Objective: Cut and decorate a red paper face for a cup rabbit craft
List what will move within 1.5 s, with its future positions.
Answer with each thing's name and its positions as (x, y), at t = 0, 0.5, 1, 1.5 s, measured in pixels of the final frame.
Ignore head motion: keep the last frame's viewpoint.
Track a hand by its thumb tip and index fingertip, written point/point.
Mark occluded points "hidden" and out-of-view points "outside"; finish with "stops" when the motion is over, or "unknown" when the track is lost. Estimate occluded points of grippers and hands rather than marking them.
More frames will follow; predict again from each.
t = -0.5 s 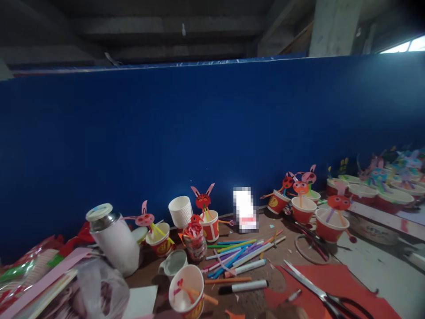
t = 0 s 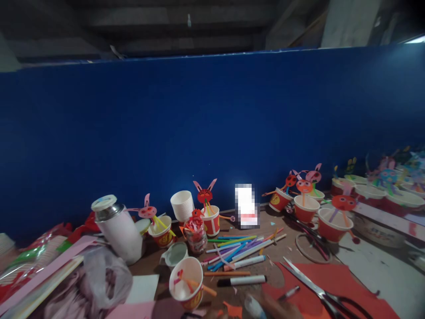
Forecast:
white and blue glue stick: hidden (240, 300) (211, 300) (202, 310)
small orange paper circle: hidden hidden (187, 317) outside

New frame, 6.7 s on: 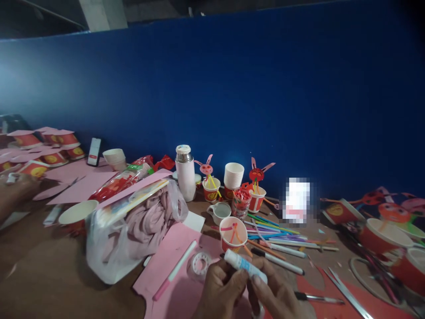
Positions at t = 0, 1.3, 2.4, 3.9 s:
white and blue glue stick: (246, 267) hidden (302, 278) (273, 282)
left hand: (251, 268)/(255, 283) (243, 255)/(257, 264) (248, 273)/(247, 273) (253, 288)/(258, 277)
right hand: (254, 271)/(247, 284) (257, 292)/(253, 295) (290, 273)/(294, 277) (262, 279)/(264, 286)

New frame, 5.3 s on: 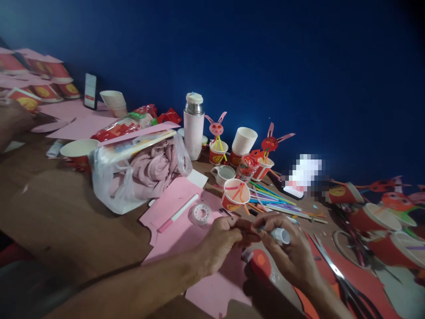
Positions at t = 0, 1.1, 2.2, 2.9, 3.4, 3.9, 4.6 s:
white and blue glue stick: (276, 234) (274, 232) (274, 232) (275, 230) (276, 229) (275, 230) (277, 225)
left hand: (247, 241)/(255, 230) (246, 240)/(255, 229) (245, 239)/(255, 229) (245, 241)/(255, 229) (248, 241)/(255, 229) (247, 240)/(255, 229) (257, 239)/(262, 230)
right hand: (262, 229)/(266, 237) (260, 227)/(264, 234) (260, 228)/(263, 234) (261, 225)/(265, 231) (260, 225)/(265, 231) (260, 225)/(264, 230) (269, 219)/(273, 225)

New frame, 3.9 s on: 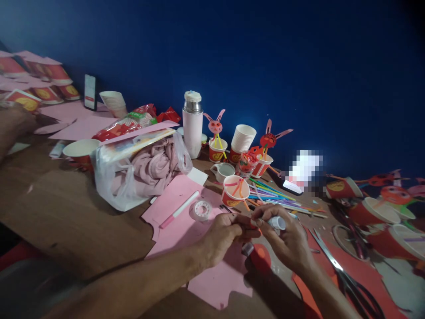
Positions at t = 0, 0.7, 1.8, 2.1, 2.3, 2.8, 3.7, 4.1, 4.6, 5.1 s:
white and blue glue stick: (274, 223) (275, 219) (339, 221) (354, 228) (359, 231) (357, 231) (377, 237) (368, 235) (367, 235) (370, 238)
small orange paper circle: (249, 228) (248, 225) (240, 235) (237, 232) (233, 228) (234, 231) (233, 225) (239, 235) (237, 232) (240, 230)
left hand: (247, 234)/(254, 223) (257, 233)/(261, 224) (241, 234)/(238, 243) (235, 230)/(232, 241) (235, 228)/(231, 239) (236, 227)/(231, 234) (236, 223)/(232, 229) (242, 231)/(244, 238) (239, 228)/(242, 231) (244, 227)/(245, 231)
right hand: (259, 219)/(263, 223) (267, 212)/(272, 219) (327, 210)/(334, 212) (341, 218)/(346, 220) (348, 220)/(349, 220) (340, 219)/(346, 223) (361, 222)/(366, 227) (352, 221)/(362, 227) (348, 221)/(358, 227) (353, 223)/(357, 229)

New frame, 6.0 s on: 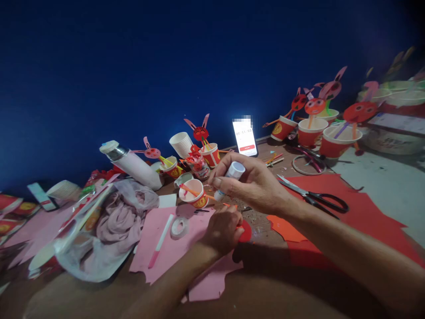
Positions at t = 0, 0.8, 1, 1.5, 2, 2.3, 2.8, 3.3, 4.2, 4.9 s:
white and blue glue stick: (229, 180) (225, 185) (225, 185) (217, 179) (194, 203) (192, 213) (207, 213) (206, 216) (201, 214) (201, 214)
small orange paper circle: (240, 228) (238, 231) (237, 233) (172, 214) (153, 223) (157, 222) (155, 217) (142, 225) (147, 223) (148, 223)
left hand: (236, 228)/(238, 230) (236, 231)/(238, 231) (235, 232)/(238, 233) (190, 210)/(193, 206) (192, 218)/(195, 213) (194, 217)/(197, 218) (189, 225)/(196, 209) (188, 225)/(193, 210) (192, 230)/(198, 208) (192, 230)/(198, 211)
right hand: (215, 182)/(219, 182) (209, 187)/(215, 187) (210, 186)/(216, 186) (209, 177)/(213, 178) (195, 206)/(188, 199) (190, 223)/(188, 213) (204, 217)/(198, 211) (205, 219)/(197, 214) (201, 214)/(191, 212) (199, 215)/(191, 213)

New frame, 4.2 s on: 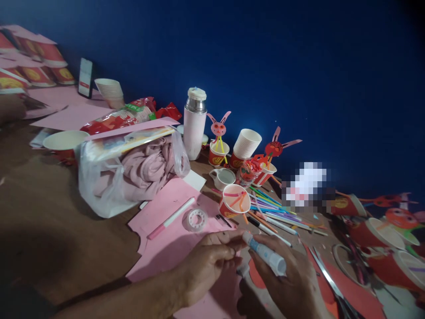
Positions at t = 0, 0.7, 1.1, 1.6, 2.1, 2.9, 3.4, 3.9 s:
left hand: (243, 259)/(255, 236) (241, 259)/(253, 239) (242, 254)/(249, 239) (243, 255)/(251, 239) (241, 262)/(254, 242) (242, 260)/(252, 241) (240, 266)/(253, 243) (238, 267)/(253, 243)

